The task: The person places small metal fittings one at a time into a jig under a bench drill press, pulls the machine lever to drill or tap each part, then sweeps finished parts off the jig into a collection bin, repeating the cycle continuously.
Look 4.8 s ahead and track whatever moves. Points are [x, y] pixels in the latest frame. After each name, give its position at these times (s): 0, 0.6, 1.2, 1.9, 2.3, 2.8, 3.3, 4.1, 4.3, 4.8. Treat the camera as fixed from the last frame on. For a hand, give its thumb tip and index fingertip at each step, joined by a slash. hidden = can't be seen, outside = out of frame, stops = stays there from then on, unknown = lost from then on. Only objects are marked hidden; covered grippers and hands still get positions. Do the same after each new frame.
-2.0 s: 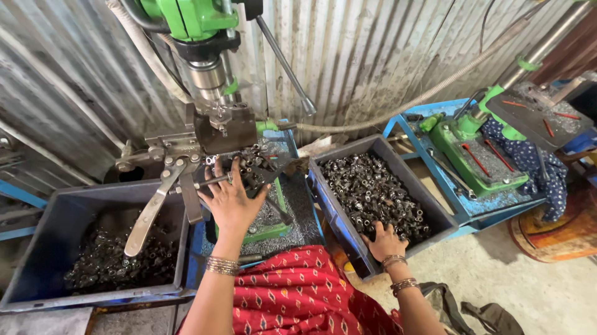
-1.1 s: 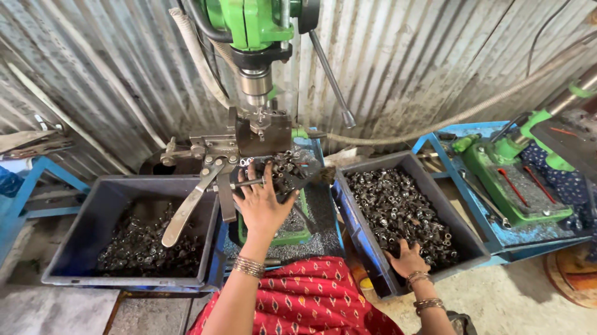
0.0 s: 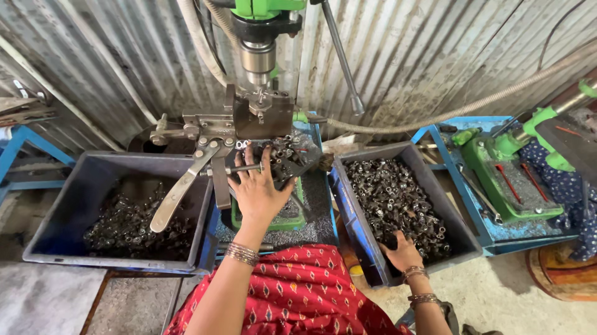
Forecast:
handful of small metal fittings: [401, 239] [409, 238] [427, 214] [264, 152] [258, 149] [262, 158] stops
single small metal fitting: hidden hidden hidden hidden hidden hidden hidden hidden [308, 166] [260, 122]
left hand: [294, 182]/[265, 144] [298, 179]/[261, 142] [303, 176]/[245, 142] [293, 172]/[252, 143] [302, 175]/[250, 144] [294, 160]/[248, 142] [289, 162]/[279, 144] [302, 166]/[295, 166] [295, 142]/[304, 151] [267, 119]/[254, 112]
right hand: [377, 243]/[395, 227] [395, 230]/[409, 227] [448, 195]/[440, 193] [282, 146]/[288, 136] [289, 132]/[305, 115] [373, 169]/[359, 154] [411, 232]/[400, 229] [383, 241]/[387, 242] stops

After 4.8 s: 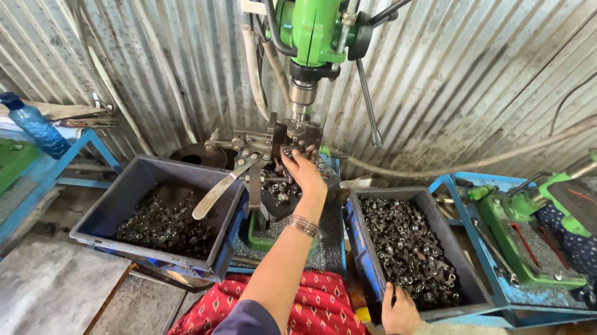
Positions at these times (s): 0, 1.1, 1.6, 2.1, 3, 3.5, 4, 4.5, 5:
silver toggle clamp handle: [216, 193] [203, 182] [221, 153] [222, 155] [221, 155] [223, 155] [222, 154] [218, 173] [218, 173]
spoked drill press feed lever: [368, 99] [368, 99] [368, 99] [377, 44] [375, 82] [378, 81] [381, 84] [375, 80] [375, 73]
left hand: [295, 148]/[285, 141] [230, 152]/[212, 135] [247, 143]/[238, 131] [247, 143]/[239, 134] [242, 144]/[236, 134] [243, 144]/[237, 134] [244, 140]/[234, 121] [377, 146]/[401, 112] [378, 159]/[404, 116]
right hand: [389, 279]/[395, 282] [402, 271]/[404, 268] [474, 90]/[457, 81] outside [422, 123]/[424, 112] [425, 89]/[423, 78] [411, 93]/[435, 65] [412, 94]/[430, 74] unknown

